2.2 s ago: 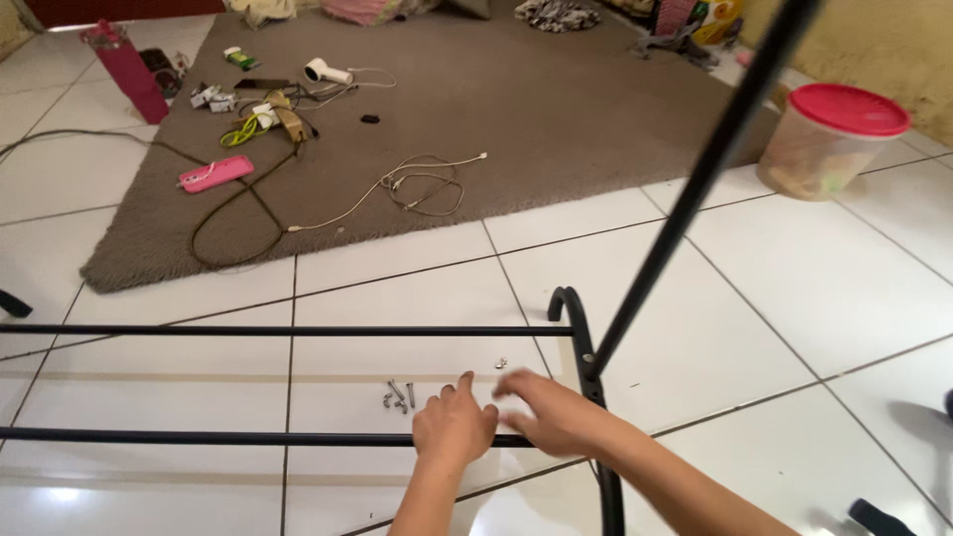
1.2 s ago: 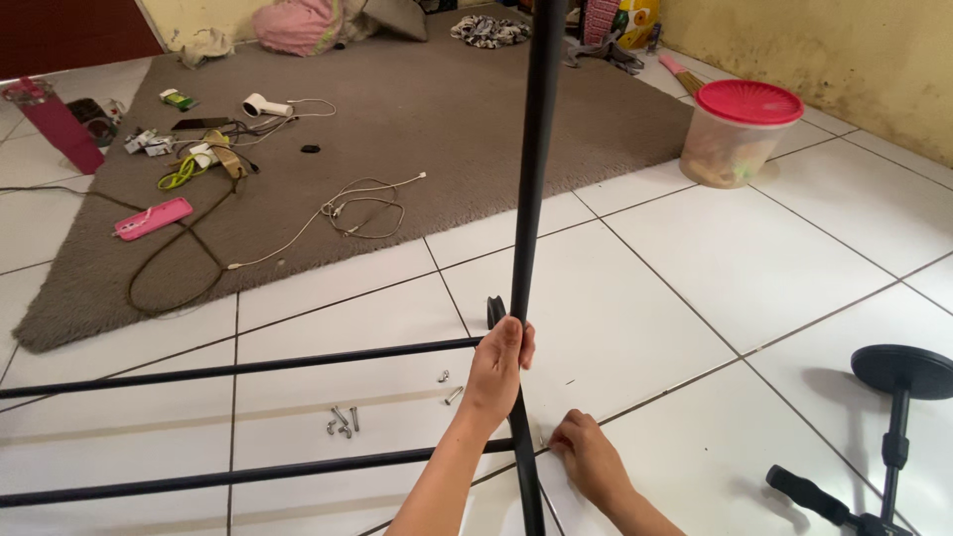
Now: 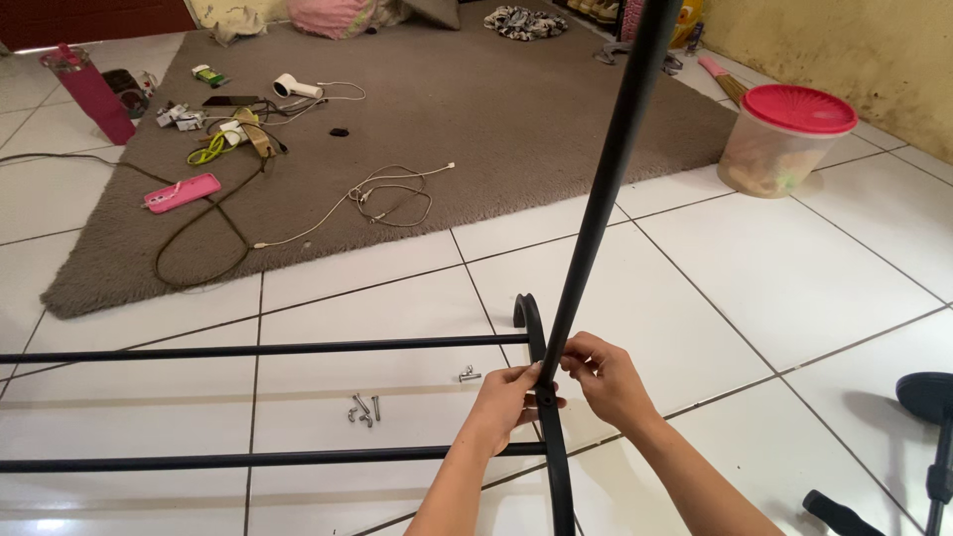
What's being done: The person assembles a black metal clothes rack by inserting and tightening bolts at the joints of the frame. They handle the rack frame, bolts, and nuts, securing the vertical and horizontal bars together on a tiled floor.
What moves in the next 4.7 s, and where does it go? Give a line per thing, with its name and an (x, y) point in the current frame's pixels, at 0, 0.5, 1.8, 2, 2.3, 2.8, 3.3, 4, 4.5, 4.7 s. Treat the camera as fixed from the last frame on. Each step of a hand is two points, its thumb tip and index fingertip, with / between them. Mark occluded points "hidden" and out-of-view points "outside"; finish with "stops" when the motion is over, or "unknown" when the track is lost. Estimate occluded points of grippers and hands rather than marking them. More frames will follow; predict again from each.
small metal wrench: (566, 362) (563, 365) hidden hidden hidden hidden hidden (543, 355) stops
right hand: (568, 363)/(555, 360) (564, 368)/(551, 364) (556, 358)/(545, 352) (550, 360)/(543, 357) (554, 367)/(541, 360) (551, 362)/(540, 358) stops

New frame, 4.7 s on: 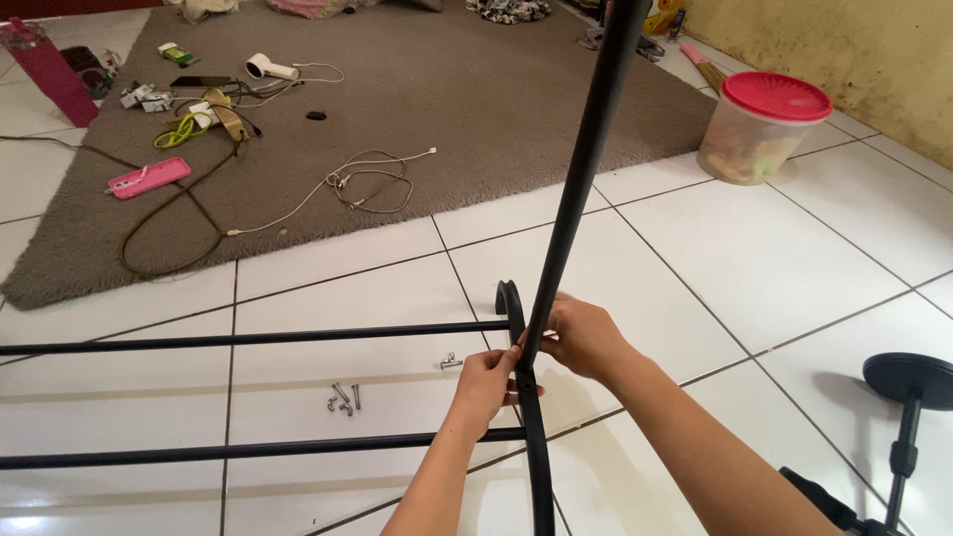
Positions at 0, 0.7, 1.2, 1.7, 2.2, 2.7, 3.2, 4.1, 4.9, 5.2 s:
small metal wrench: (536, 338) hidden hidden hidden (525, 352) (525, 358) (548, 370) (580, 387) (532, 362) (527, 356)
left hand: (513, 345)/(527, 367) (514, 363)/(520, 374) (525, 374)/(515, 382) (520, 376)/(510, 383) (521, 365)/(525, 379) (521, 374)/(511, 385) (511, 358)/(521, 377) (496, 352)/(503, 350) (506, 373)/(525, 370) (494, 377)/(520, 361)
right hand: (533, 344)/(525, 339) (550, 335)/(528, 335) (565, 351)/(528, 347) (537, 336)/(516, 334) (503, 349)/(519, 334) (510, 340)/(518, 330) (544, 329)/(533, 324) (578, 396)/(557, 383) (539, 366)/(526, 362) (536, 366)/(523, 359)

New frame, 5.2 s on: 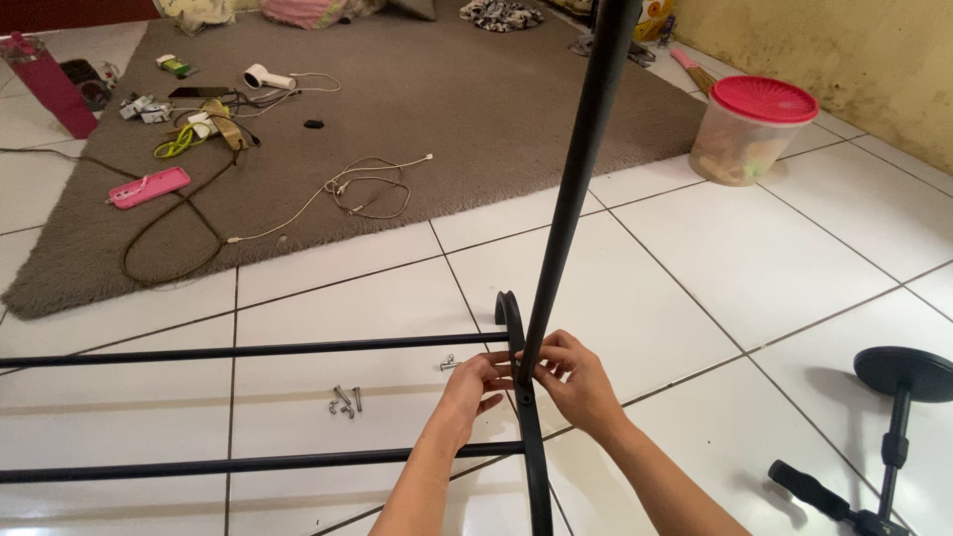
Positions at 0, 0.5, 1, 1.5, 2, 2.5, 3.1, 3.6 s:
left hand: (490, 378)/(515, 362) (492, 377)/(515, 361) (501, 380)/(518, 370) (500, 373)/(520, 377) (492, 366)/(518, 371) (489, 358)/(510, 357) (486, 346)/(507, 363) (490, 345)/(515, 365)

